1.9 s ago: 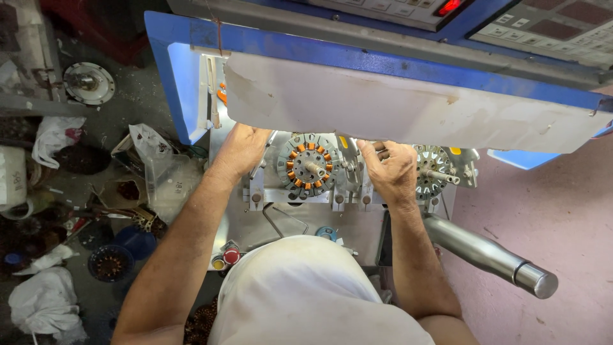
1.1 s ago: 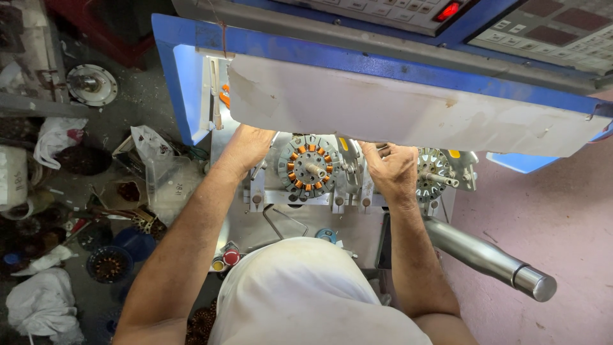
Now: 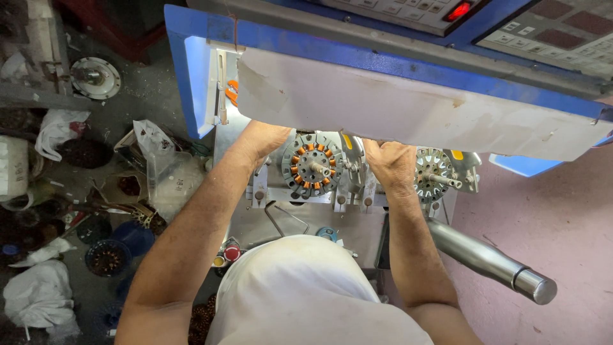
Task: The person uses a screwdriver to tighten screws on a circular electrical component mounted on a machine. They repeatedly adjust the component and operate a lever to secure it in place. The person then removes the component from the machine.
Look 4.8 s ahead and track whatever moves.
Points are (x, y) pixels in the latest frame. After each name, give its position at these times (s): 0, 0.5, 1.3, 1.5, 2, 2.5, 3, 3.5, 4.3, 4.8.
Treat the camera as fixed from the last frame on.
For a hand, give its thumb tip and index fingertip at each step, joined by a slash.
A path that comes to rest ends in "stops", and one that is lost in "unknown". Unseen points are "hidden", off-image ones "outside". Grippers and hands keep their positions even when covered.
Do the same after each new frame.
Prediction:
left hand: (304, 105)/(305, 96) (295, 155)/(293, 132) (309, 192)/(313, 182) (313, 202)/(313, 191) (337, 274)/(325, 262) (343, 293)/(345, 281) (303, 239)/(313, 244) (306, 236)/(315, 237) (351, 307)/(360, 298) (355, 322)/(361, 312)
right hand: (365, 130)/(369, 136) (364, 123)/(372, 117) (309, 137)/(305, 126) (303, 144)/(303, 133) (351, 252)/(352, 245) (365, 275)/(362, 267) (350, 219)/(341, 217) (352, 185)/(342, 186) (343, 135)/(348, 137) (342, 193)/(332, 194)

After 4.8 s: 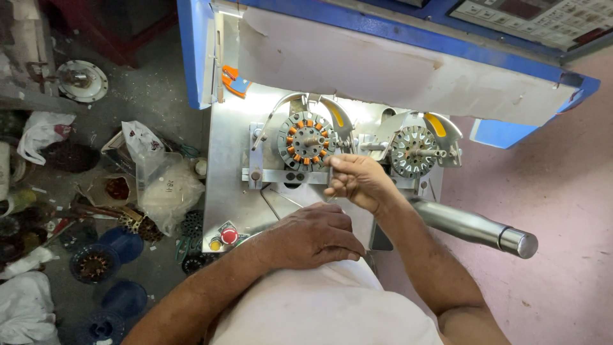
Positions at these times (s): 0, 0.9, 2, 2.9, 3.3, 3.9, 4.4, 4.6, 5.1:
small silver hex key: (290, 200) (290, 200) (290, 200) (290, 200) (290, 200) (327, 191) (320, 178) (319, 178) (316, 182)
left hand: (355, 261)/(359, 254) (290, 229)/(292, 217) (261, 217)/(263, 206) (242, 249)/(244, 238) (255, 251)/(257, 240) (305, 169)/(300, 158) (300, 158)/(299, 149) (301, 158)/(296, 144) (301, 156)/(297, 145)
right hand: (335, 158)/(326, 161) (318, 133)/(330, 138) (301, 148)/(317, 156) (316, 141)/(323, 142) (298, 219)/(305, 215) (339, 212)/(337, 201) (327, 190)/(324, 180) (326, 189)/(322, 179) (320, 187)/(313, 180)

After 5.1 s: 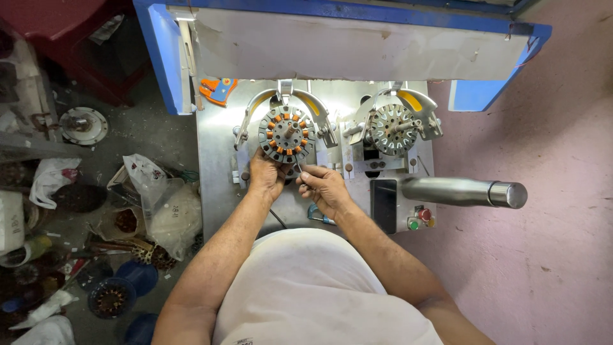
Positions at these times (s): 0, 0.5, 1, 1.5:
small silver hex key: (301, 171) (299, 175) (309, 191) (287, 208)
left hand: (283, 148)/(277, 139) (283, 148)/(277, 139) (276, 153)/(275, 145) (257, 152)/(265, 140)
right hand: (304, 173)/(297, 169) (293, 185)/(294, 193) (313, 199)/(318, 197) (298, 179)/(306, 167)

